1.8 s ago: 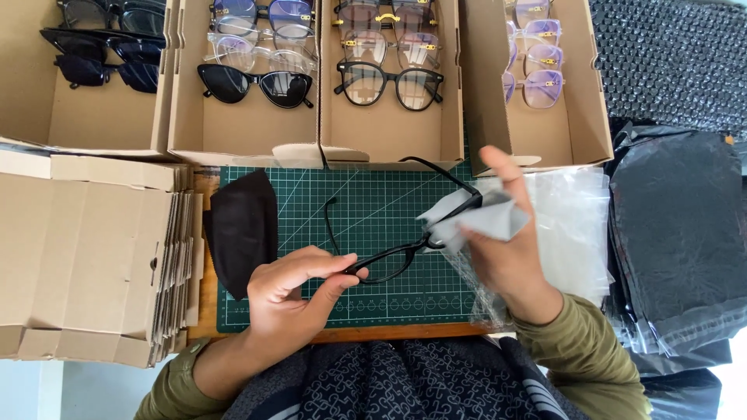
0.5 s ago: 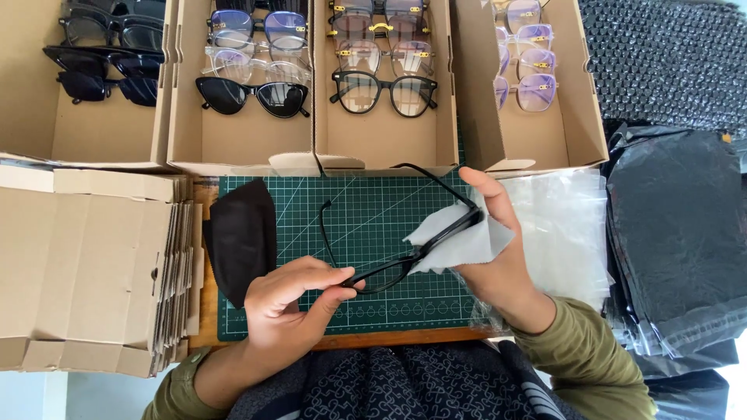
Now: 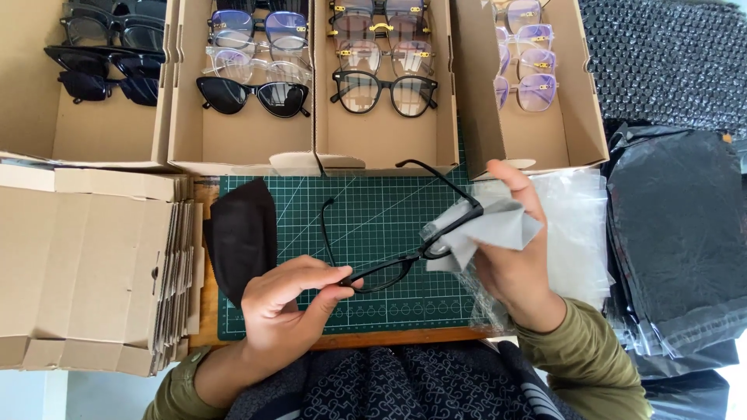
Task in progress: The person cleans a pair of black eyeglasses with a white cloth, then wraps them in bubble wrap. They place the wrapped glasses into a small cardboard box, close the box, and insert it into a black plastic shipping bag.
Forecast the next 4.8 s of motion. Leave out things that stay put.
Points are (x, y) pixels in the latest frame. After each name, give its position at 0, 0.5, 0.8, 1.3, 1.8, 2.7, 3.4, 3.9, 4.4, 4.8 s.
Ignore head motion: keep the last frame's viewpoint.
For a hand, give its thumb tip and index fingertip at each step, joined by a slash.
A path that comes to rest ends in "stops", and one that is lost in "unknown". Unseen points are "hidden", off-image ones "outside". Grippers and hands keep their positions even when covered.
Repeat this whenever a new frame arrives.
light grey-white cleaning cloth: (481, 231) (475, 233) (484, 227) (460, 245) (481, 234) (462, 242) (459, 240) (465, 242) (481, 237) (472, 241)
left hand: (349, 288)/(347, 271) (344, 287)/(342, 271) (338, 291)/(336, 275) (348, 292)/(346, 277) (346, 294)/(345, 279) (347, 290)/(346, 278) (345, 289)/(344, 277) (344, 293)/(343, 279) (349, 291)/(349, 279) (348, 300)/(347, 287)
right hand: (470, 230)/(493, 168) (444, 244)/(478, 168) (467, 235)/(500, 158) (443, 261)/(463, 181) (467, 243)/(491, 171) (440, 256)/(466, 179) (430, 258)/(455, 180) (444, 260)/(467, 179) (471, 249)/(493, 171) (447, 253)/(476, 176)

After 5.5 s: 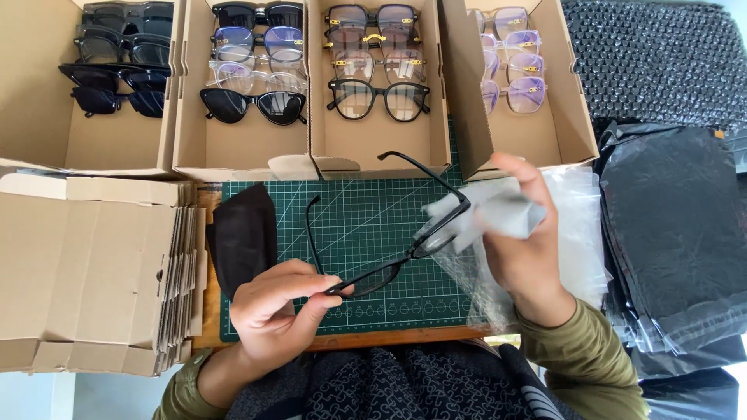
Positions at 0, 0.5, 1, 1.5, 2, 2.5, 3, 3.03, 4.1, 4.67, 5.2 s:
black eyeglasses: (407, 255) (391, 232) (403, 241) (418, 246) (414, 239) (406, 230) (413, 237) (414, 234) (411, 240) (405, 235) (412, 242)
light grey-white cleaning cloth: (490, 216) (412, 259) (390, 253) (380, 262) (388, 252) (381, 243) (380, 252) (384, 247) (385, 251) (377, 258) (388, 252)
left hand: (336, 299)/(334, 281) (335, 279)/(332, 265) (348, 278)/(341, 268) (363, 291)/(355, 283) (365, 285)/(358, 276) (354, 275)/(349, 266) (355, 284)/(353, 271) (355, 283)/(353, 270) (354, 290)/(352, 277) (347, 288)/(343, 275) (358, 293)/(355, 282)
right hand: (478, 214)/(493, 160) (409, 277)/(435, 177) (386, 265)/(443, 173) (378, 289)/(414, 179) (381, 274)/(402, 177) (368, 271)/(388, 180) (366, 283)/(378, 210) (372, 273)/(382, 203) (378, 281)/(384, 224) (368, 289)/(371, 230) (384, 278)/(387, 220)

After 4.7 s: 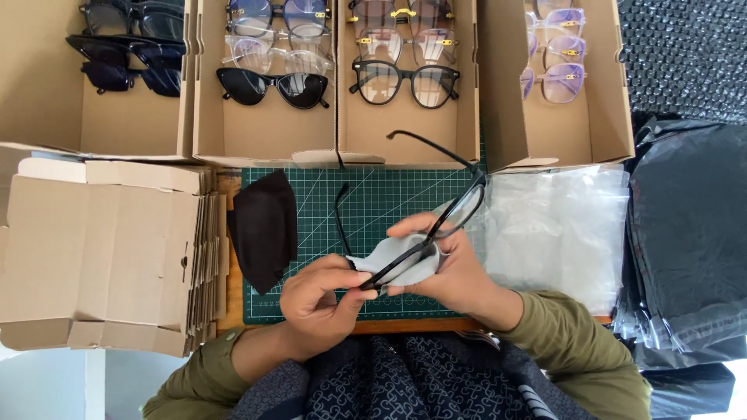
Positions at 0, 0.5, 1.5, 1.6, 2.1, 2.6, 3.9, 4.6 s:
black eyeglasses: (430, 239) (437, 249) (450, 282) (424, 257) (397, 240) (367, 230) (401, 264) (400, 263)
light grey-white cleaning cloth: (399, 260) (411, 256) (425, 233) (423, 211) (420, 204) (435, 199) (491, 173) (485, 177)
left hand: (371, 292)/(366, 278) (381, 297)/(378, 285) (366, 328)/(325, 274) (349, 339)/(313, 258) (356, 301)/(342, 248) (300, 246)/(296, 229) (351, 279)/(355, 268) (353, 286)/(352, 274)
right hand: (390, 290)/(394, 231) (407, 283)/(411, 222) (438, 276)/(428, 250) (422, 236)/(417, 228) (409, 230)/(399, 220) (437, 218)/(427, 208) (509, 188)/(526, 151) (501, 187)/(510, 156)

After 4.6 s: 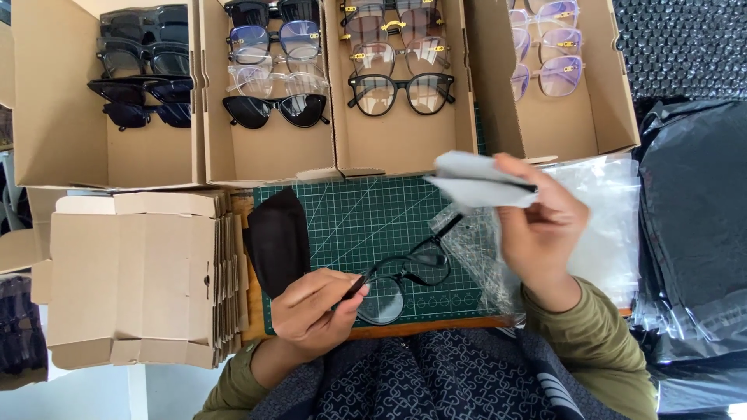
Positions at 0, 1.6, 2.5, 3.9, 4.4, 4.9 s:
black eyeglasses: (403, 272) (407, 266) (410, 250) (398, 252) (397, 249) (356, 228)
light grey-white cleaning cloth: (481, 183) (453, 189) (411, 311) (441, 310) (472, 303) (518, 210)
left hand: (361, 296)/(359, 285) (362, 300)/(364, 285) (392, 308)/(383, 289) (398, 312)/(390, 300) (400, 311)/(389, 298) (320, 270)/(317, 279)
right hand: (496, 191)/(504, 160) (473, 202)/(463, 183) (438, 324)/(426, 275) (460, 314)/(455, 291) (495, 307)/(496, 282) (537, 212)/(543, 197)

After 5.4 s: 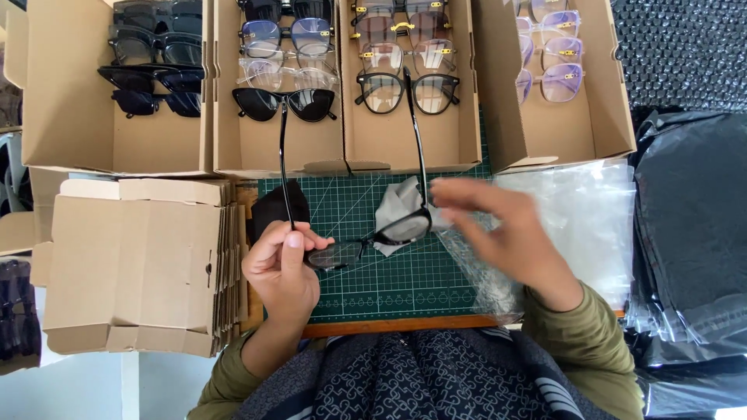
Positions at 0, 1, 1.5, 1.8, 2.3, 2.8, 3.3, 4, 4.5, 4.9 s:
black eyeglasses: (369, 239) (387, 247) (388, 251) (398, 253) (393, 252) (397, 264) (489, 253) (521, 249) (447, 220) (423, 213)
small clear plastic bag: (472, 257) (472, 257) (472, 257) (472, 257) (472, 257) (472, 257) (489, 260) (514, 294) (379, 278) (369, 255)
left hand: (296, 233)/(309, 230) (323, 237)/(329, 222) (335, 246)/(328, 230) (347, 250)/(336, 223) (351, 247)/(346, 223) (353, 261)/(373, 235) (465, 247)/(452, 212) (487, 264)/(498, 252) (378, 227)/(379, 225) (376, 223)/(371, 229)
right hand: (443, 222)/(430, 183) (443, 223)/(438, 196) (381, 286)/(387, 232) (394, 249)/(387, 234) (393, 238)/(378, 227) (403, 241)/(396, 238) (503, 242)/(501, 224) (521, 244)/(520, 218) (451, 228)/(450, 205) (431, 214)/(421, 199)

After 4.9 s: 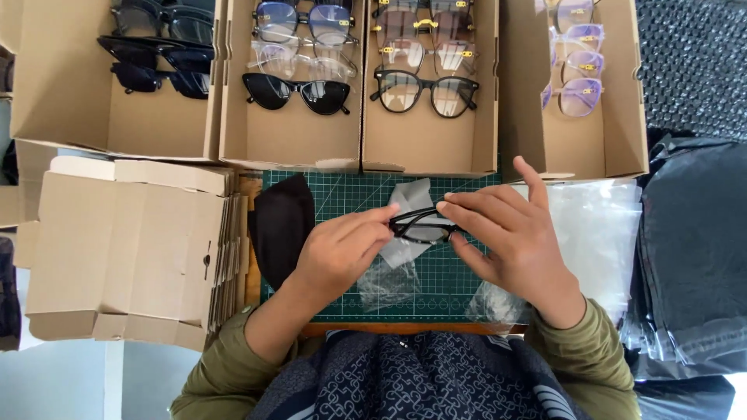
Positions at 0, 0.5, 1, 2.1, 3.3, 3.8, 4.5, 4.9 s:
black eyeglasses: (441, 225) (445, 224) (443, 222) (406, 262) (403, 271) (400, 270) (471, 285) (630, 321)
small clear plastic bag: (389, 268) (392, 247) (395, 237) (408, 271) (411, 255) (407, 261) (508, 293) (700, 334)
left hand: (391, 231)/(385, 237) (398, 236)/(398, 216) (402, 245)/(391, 204) (428, 266)/(429, 242) (402, 216)/(410, 216) (388, 218)/(381, 181) (463, 270)/(452, 279) (690, 280)/(678, 263)
right hand: (449, 227)/(441, 211) (450, 220)/(446, 213) (469, 245)/(495, 204) (423, 242)/(419, 232) (441, 234)/(453, 211) (412, 258)/(415, 230) (462, 315)/(511, 241) (628, 315)/(623, 281)

